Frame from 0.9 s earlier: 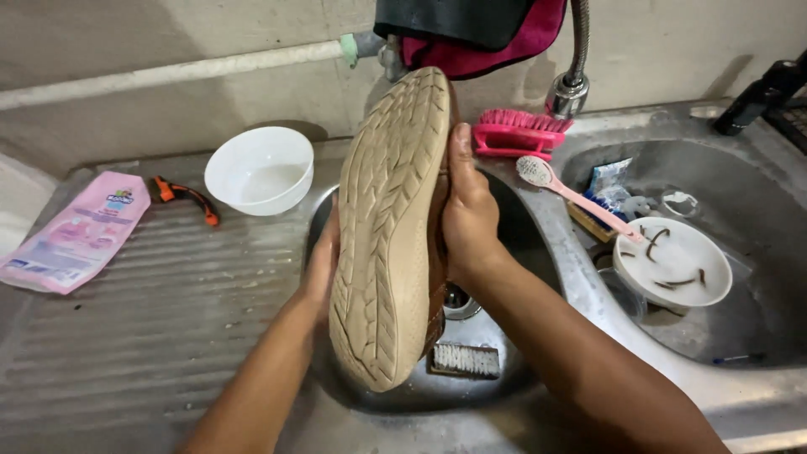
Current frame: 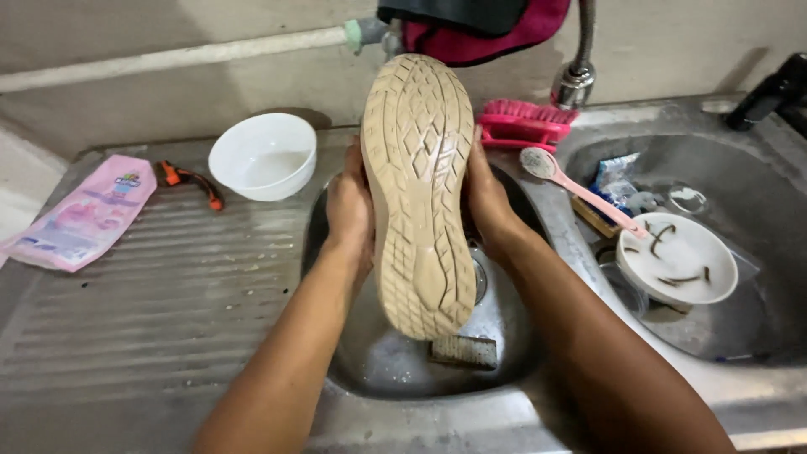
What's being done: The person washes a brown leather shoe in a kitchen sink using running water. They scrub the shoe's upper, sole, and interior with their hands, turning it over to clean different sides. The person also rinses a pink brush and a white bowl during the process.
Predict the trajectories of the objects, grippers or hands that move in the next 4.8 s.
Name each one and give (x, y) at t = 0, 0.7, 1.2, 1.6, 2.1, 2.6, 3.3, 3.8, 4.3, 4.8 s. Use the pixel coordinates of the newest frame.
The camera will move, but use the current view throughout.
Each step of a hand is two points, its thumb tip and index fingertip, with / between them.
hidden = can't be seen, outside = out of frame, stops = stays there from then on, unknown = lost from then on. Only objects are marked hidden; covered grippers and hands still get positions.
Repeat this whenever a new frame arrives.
brown leather shoe with beige sole: (419, 197) (408, 191) (391, 180) (420, 168) (434, 171) (408, 157) (413, 163) (408, 162) (389, 164) (332, 184)
left hand: (369, 135)/(399, 164) (349, 147)/(382, 178) (357, 143)/(388, 158) (377, 148)/(436, 160) (379, 162)/(414, 205) (337, 143)/(378, 181) (355, 170)/(390, 203) (357, 172)/(399, 189) (385, 201)/(363, 179) (323, 202)/(339, 180)
right hand: (467, 122)/(437, 156) (442, 140)/(441, 156) (451, 149)/(431, 196) (481, 146)/(452, 173) (477, 144)/(446, 156) (444, 144)/(407, 149) (440, 152)/(419, 162) (442, 159)/(424, 181) (448, 157)/(425, 177) (364, 182)/(377, 170)

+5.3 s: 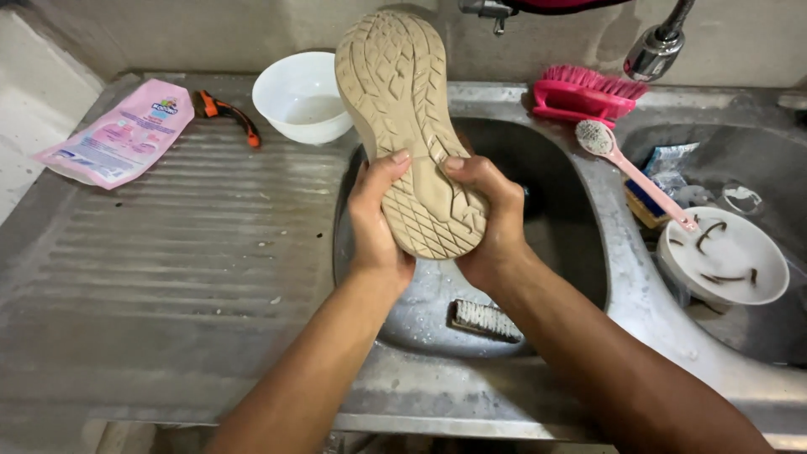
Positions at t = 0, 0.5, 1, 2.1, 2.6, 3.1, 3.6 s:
brown leather shoe with beige sole: (409, 131) (420, 144) (420, 149) (414, 107) (411, 131) (419, 126) (431, 65)
left hand: (411, 139)/(407, 127) (410, 130)/(431, 117) (407, 141)/(429, 129) (428, 169)/(378, 138) (422, 170)/(384, 153) (415, 171)/(392, 155) (369, 132)/(368, 104)
right hand: (451, 163)/(432, 161) (462, 169)/(453, 170) (460, 173)/(445, 165) (431, 165)/(440, 150) (425, 164)/(435, 156) (421, 167)/(442, 148) (415, 191)/(496, 89)

